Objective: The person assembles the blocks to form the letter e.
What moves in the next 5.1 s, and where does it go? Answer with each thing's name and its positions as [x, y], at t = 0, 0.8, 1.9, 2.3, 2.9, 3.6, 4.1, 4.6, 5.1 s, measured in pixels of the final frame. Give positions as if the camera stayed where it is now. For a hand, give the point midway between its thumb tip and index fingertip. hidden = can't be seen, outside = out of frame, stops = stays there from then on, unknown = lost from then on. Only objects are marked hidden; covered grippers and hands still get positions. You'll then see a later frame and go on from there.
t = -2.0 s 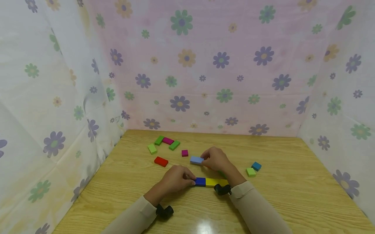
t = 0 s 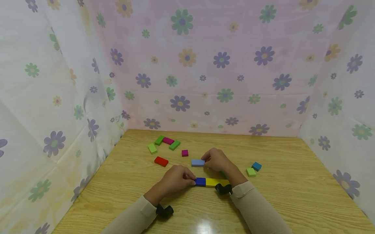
right hand: [206, 164] [207, 164] [207, 164] [207, 164] [207, 163] [208, 158] [225, 163] [229, 171] [229, 174]

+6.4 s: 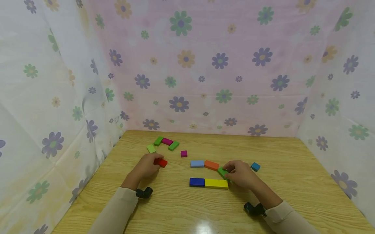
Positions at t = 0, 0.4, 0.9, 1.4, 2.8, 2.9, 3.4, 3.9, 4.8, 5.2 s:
red rectangular block: [161, 162] [161, 161] [167, 162] [174, 166] [183, 168] stops
left hand: [165, 163] [166, 163] [172, 164] [178, 168] [188, 170] stops

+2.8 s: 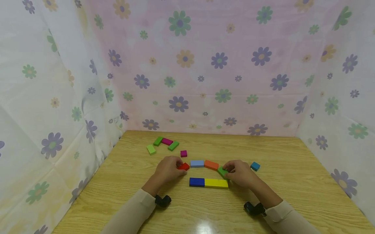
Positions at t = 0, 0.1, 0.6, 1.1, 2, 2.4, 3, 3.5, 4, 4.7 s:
left hand: [188, 169] [188, 170] [189, 170] [189, 170] [189, 170] [189, 170] [176, 157] [159, 148] [155, 151] [155, 157]

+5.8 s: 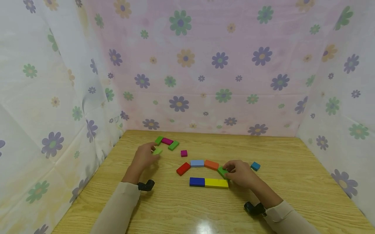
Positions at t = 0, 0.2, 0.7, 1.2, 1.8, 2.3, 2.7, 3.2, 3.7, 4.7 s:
lime green rectangular block: [157, 152] [159, 151] [166, 152] [172, 166] [176, 179] stops
left hand: [161, 150] [164, 149] [171, 153] [178, 164] [180, 175] stops

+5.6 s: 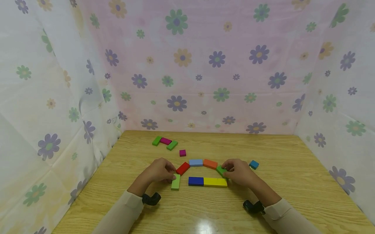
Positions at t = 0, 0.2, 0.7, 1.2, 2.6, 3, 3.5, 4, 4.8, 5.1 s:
small magenta square block: [183, 153] [183, 153] [183, 153] [183, 153] [183, 153] [183, 153] [184, 152] [184, 160] [184, 173] [185, 176]
left hand: [179, 176] [179, 176] [180, 176] [179, 168] [186, 154] [186, 154] [186, 154] [186, 162] [187, 175] [188, 179]

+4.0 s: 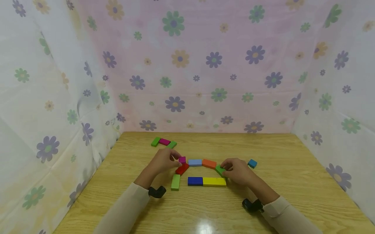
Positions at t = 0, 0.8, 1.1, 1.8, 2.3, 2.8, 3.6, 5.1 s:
small magenta square block: [182, 160] [183, 173] [184, 176] [184, 179] stops
left hand: [185, 162] [186, 175] [187, 179] [186, 181] stops

